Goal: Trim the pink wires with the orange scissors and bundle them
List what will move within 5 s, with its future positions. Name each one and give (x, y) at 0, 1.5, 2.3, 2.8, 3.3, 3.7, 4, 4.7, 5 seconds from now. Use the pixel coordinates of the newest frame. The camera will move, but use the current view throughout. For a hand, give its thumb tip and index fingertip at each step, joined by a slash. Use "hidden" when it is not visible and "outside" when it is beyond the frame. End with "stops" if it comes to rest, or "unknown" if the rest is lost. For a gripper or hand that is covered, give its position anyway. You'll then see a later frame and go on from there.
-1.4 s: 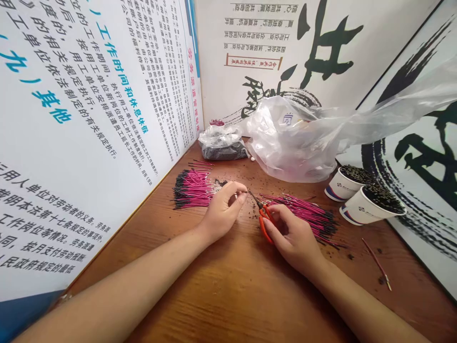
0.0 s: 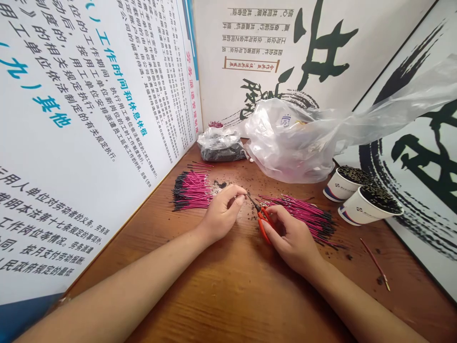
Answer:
single pink wire: (242, 195) (233, 208) (189, 172) hidden hidden hidden hidden hidden hidden
left hand: (243, 196)/(247, 202) (232, 190)/(232, 203) (179, 172)/(184, 170) (189, 177)/(199, 175) (194, 180)/(199, 177) (190, 179)/(199, 178) (189, 178)/(194, 179) (185, 172)/(188, 176) (184, 170)/(183, 178)

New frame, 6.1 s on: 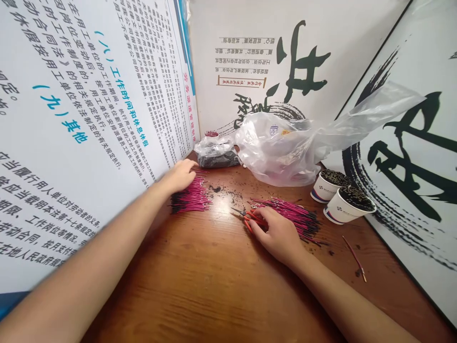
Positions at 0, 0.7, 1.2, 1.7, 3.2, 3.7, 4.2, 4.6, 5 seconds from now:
bunch of pink wires with black ends: (190, 196) (191, 200) (196, 203) (196, 200) (192, 204) (195, 207) (197, 205) (186, 195) (196, 204)
left hand: (193, 173)/(199, 169) (200, 184)/(198, 181) (197, 219)/(198, 187) (194, 209)/(192, 196) (190, 207)/(186, 211) (193, 208)/(190, 213) (191, 210)/(190, 211) (193, 203)/(187, 200) (194, 208)/(192, 209)

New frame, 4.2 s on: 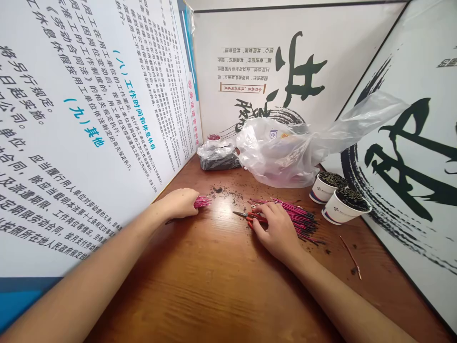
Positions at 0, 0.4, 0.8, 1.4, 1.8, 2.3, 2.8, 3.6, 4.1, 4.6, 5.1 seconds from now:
bunch of pink wires with black ends: (200, 202) (190, 193) (199, 201) (204, 205) (204, 203) (199, 189) (214, 200) (228, 209) (227, 212) (232, 215) (235, 214)
left hand: (194, 209)/(192, 210) (196, 202)/(190, 199) (196, 207)/(195, 208) (201, 208)/(199, 211) (198, 209)/(198, 212) (207, 197)/(203, 196) (227, 200)/(222, 201) (244, 212)/(236, 215) (239, 220)/(243, 218) (243, 223)/(239, 221) (240, 231)/(244, 219)
right hand: (254, 218)/(253, 216) (254, 218)/(253, 216) (253, 218)/(253, 216) (254, 219)/(253, 216) (254, 219)/(253, 216) (254, 218)/(252, 216) (253, 219)/(252, 217) (249, 230)/(248, 203) (223, 217)/(215, 197) (216, 221)/(223, 197) (220, 216)/(220, 211)

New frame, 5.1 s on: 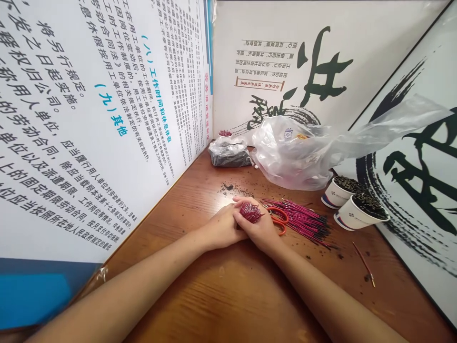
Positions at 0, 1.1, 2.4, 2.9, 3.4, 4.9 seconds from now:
bunch of pink wires with black ends: (250, 212) (266, 211) (248, 215) (259, 210) (254, 216) (257, 211)
left hand: (254, 230)/(259, 218) (238, 207)/(236, 215) (236, 189)/(240, 194) (253, 200)/(262, 201) (253, 203)/(263, 205) (248, 231)/(250, 205)
right hand: (236, 214)/(236, 209) (251, 205)/(256, 207) (237, 220)/(239, 215) (242, 209)/(246, 206) (234, 220)/(240, 205) (247, 205)/(248, 205)

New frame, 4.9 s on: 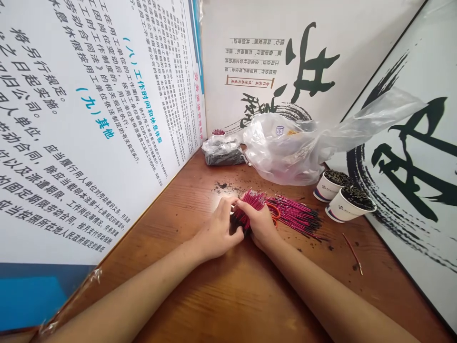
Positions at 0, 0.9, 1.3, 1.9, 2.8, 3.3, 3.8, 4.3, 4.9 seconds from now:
bunch of pink wires with black ends: (248, 208) (247, 207) (241, 212) (245, 214) (239, 234) (232, 242) (224, 228) (229, 217) (245, 217)
left hand: (239, 228)/(241, 202) (247, 228)/(242, 205) (242, 232)/(237, 216) (248, 237)/(244, 203) (238, 215)/(240, 213) unknown
right hand: (237, 202)/(239, 202) (234, 203)/(240, 204) (227, 215)/(232, 215) (243, 197)/(246, 201) (221, 228)/(219, 227) (215, 237)/(214, 235) (207, 244)/(213, 207) (218, 231)/(216, 213) (228, 215)/(223, 208)

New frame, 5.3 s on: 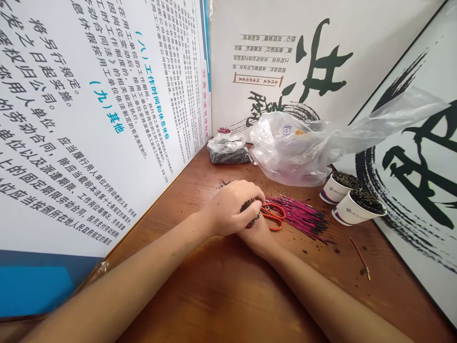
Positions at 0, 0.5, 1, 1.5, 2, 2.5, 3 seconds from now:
bunch of pink wires with black ends: (250, 212) (249, 213) (250, 216) (258, 205) (252, 208) (248, 208) (242, 214)
left hand: (259, 204)/(263, 209) (263, 213)/(265, 222) (263, 214)/(262, 219) (237, 231)/(234, 236) (236, 227)/(235, 232) (230, 222)/(227, 230) (235, 231)/(241, 199)
right hand: (228, 221)/(228, 206) (232, 215)/(227, 209) (231, 217)/(227, 208) (240, 205)/(245, 204) (234, 210)/(239, 211) (231, 211)/(236, 210) (228, 223)/(231, 216)

